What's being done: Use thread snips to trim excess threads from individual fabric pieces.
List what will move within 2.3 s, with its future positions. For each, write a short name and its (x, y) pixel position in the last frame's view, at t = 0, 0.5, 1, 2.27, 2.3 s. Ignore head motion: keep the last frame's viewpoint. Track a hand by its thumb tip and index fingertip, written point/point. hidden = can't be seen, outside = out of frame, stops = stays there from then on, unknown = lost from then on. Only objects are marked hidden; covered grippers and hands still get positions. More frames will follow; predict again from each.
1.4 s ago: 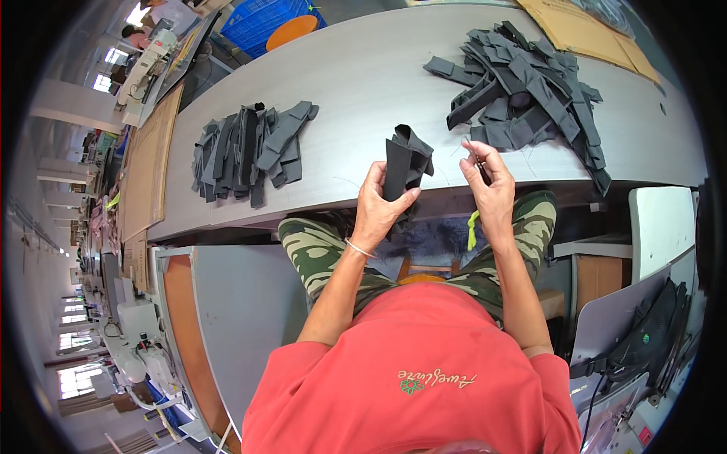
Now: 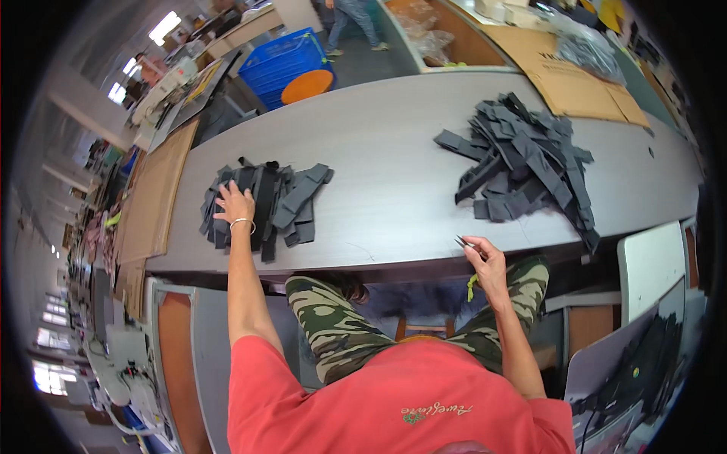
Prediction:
thread snips with neon yellow cord: (467, 245) (481, 255) (504, 255) (512, 212) (513, 211)
dark gray fabric strip: (480, 177) (480, 177) (470, 154) (502, 172) (503, 169)
left hand: (252, 192)/(237, 185) (463, 172)/(459, 160) (444, 166)/(443, 158) (492, 176)/(492, 181) (495, 172)/(497, 179)
right hand: (467, 249)/(465, 241) (478, 257)/(477, 249) (500, 257)/(499, 247) (500, 214)/(511, 188) (499, 214)/(511, 188)

